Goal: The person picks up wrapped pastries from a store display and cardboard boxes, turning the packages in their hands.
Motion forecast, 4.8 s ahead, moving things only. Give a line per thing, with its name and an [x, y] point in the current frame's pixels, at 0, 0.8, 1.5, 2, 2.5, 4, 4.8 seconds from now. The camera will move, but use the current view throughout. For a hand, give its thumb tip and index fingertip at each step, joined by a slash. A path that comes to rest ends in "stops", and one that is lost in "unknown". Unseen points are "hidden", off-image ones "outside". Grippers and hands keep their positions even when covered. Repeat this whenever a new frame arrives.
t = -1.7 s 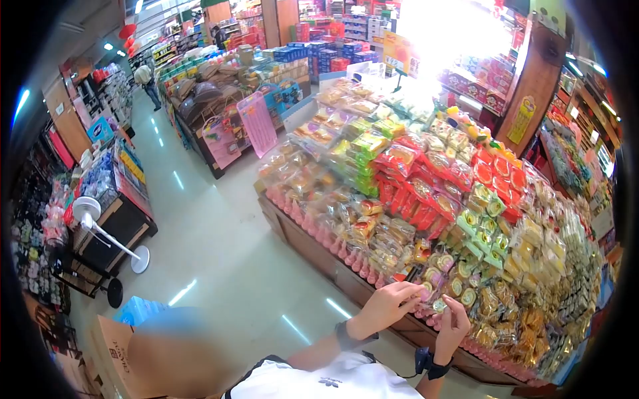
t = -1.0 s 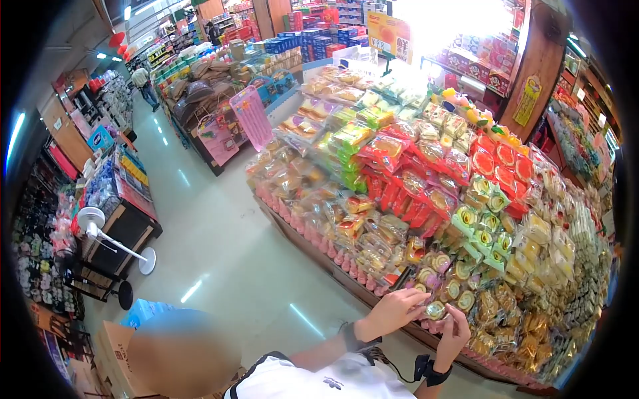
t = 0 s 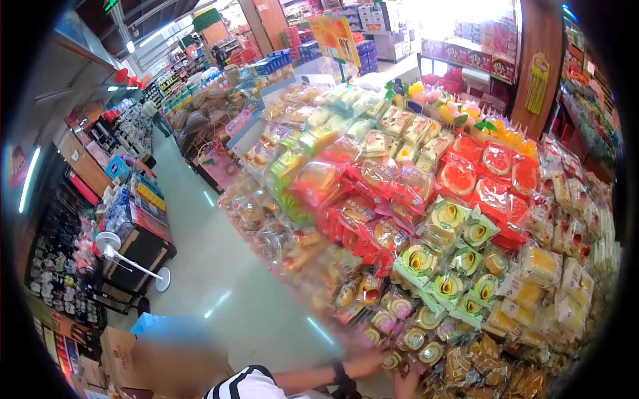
wrapped yellow swiss roll cake: [391, 360] [393, 360] [397, 369] [389, 378] [381, 380] [371, 394] outside
left hand: [383, 368]/[395, 349] [379, 360]/[393, 340] [386, 372]/[395, 347] [380, 387]/[386, 356] [365, 391]/[374, 364] [346, 394]/[369, 374] outside
right hand: [396, 367]/[409, 356] [393, 366]/[404, 356] [398, 380]/[412, 369] [385, 394]/[405, 379] [382, 397]/[400, 380] outside outside

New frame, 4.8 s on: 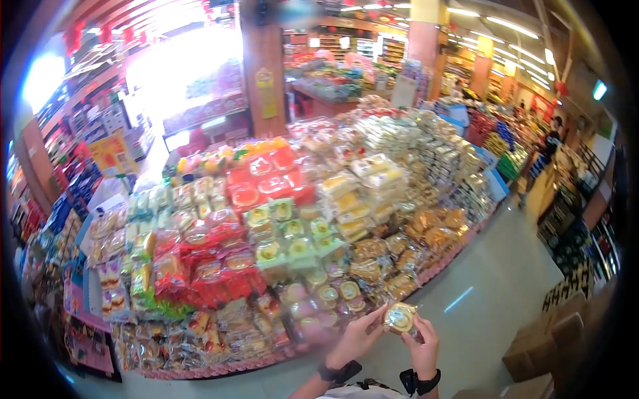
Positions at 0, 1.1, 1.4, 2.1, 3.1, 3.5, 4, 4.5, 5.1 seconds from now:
wrapped yellow swiss roll cake: [399, 318] [486, 344] [497, 349] [507, 363] [498, 352] [498, 360] [503, 391] outside hidden
left hand: [387, 329]/[384, 303] [476, 353]/[482, 330] [490, 357]/[495, 336] [499, 369]/[508, 349] [487, 355]/[498, 337] [489, 361]/[500, 345] [494, 391]/[508, 377] outside unknown
right hand: [402, 337]/[413, 318] [484, 359]/[495, 345] [494, 363]/[504, 350] [502, 377]/[514, 365] [492, 365]/[505, 357] [489, 374]/[502, 367] outside/[504, 398] outside unknown

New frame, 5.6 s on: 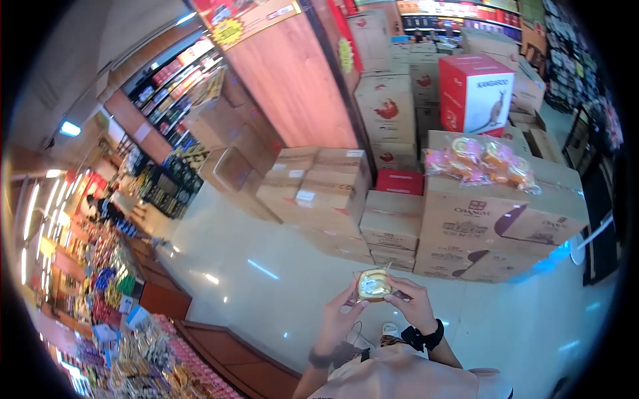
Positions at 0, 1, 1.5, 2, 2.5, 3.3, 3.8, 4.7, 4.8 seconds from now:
wrapped yellow swiss roll cake: [373, 284] [434, 287] [446, 312] [447, 314] [485, 319] [519, 339] [526, 319] [506, 218] [509, 210]
left hand: [367, 303]/[354, 278] [415, 297]/[422, 269] [423, 314]/[440, 288] [424, 320]/[440, 293] [469, 328]/[480, 298] [506, 347]/[519, 319] [513, 324]/[525, 298] [492, 229]/[493, 202] [500, 219]/[497, 195]
right hand: [386, 300]/[387, 280] [434, 308]/[447, 293] [437, 333]/[456, 321] [438, 336]/[456, 323] [481, 338]/[495, 325] [512, 359]/[526, 347] [519, 338]/[533, 327] [507, 239]/[517, 224] [512, 229]/[521, 215]

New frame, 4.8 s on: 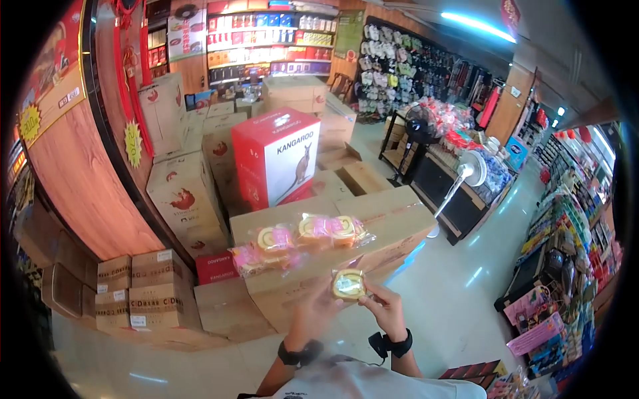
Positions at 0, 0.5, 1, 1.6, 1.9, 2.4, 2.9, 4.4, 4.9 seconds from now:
wrapped yellow swiss roll cake: [348, 285] [357, 243] [335, 225] [330, 225] [330, 223] [341, 224] stops
left hand: [342, 302]/[328, 278] [362, 254]/[354, 237] [341, 232]/[334, 218] [334, 238]/[329, 224] [332, 240]/[328, 223] [335, 249]/[334, 237] [330, 264]/[328, 257] [376, 265]/[372, 263] [352, 275]/[350, 271]
right hand: [359, 300]/[363, 281] [378, 253]/[377, 233] [357, 231]/[358, 215] [355, 231]/[356, 215] [356, 230]/[358, 215] [382, 236]/[379, 227] [364, 252]/[358, 245] [392, 260]/[383, 259] [378, 256]/[368, 254]

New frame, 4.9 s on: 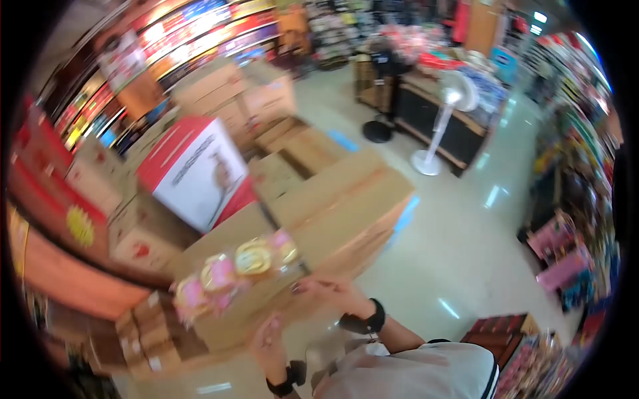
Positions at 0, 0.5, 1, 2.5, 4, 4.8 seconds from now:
left hand: [275, 322]/[274, 315] [236, 381]/[232, 376] outside outside unknown
right hand: [308, 288]/[299, 284] [252, 336]/[243, 333] [226, 391]/[220, 389] outside unknown

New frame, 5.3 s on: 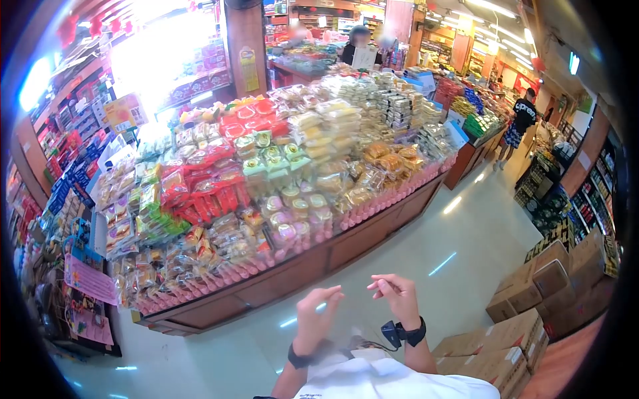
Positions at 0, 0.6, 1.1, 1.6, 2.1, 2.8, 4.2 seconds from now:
left hand: [338, 295]/[339, 287] [335, 249]/[335, 242] [342, 230]/[341, 224] [342, 228]/[340, 224] [328, 225]/[326, 220] [268, 219]/[266, 214] [282, 242]/[276, 232]
right hand: [379, 281]/[372, 276] [373, 230]/[365, 228] [373, 209]/[366, 209] [368, 204]/[361, 204] [364, 202]/[358, 202] [306, 203]/[303, 203] [298, 223]/[296, 216]

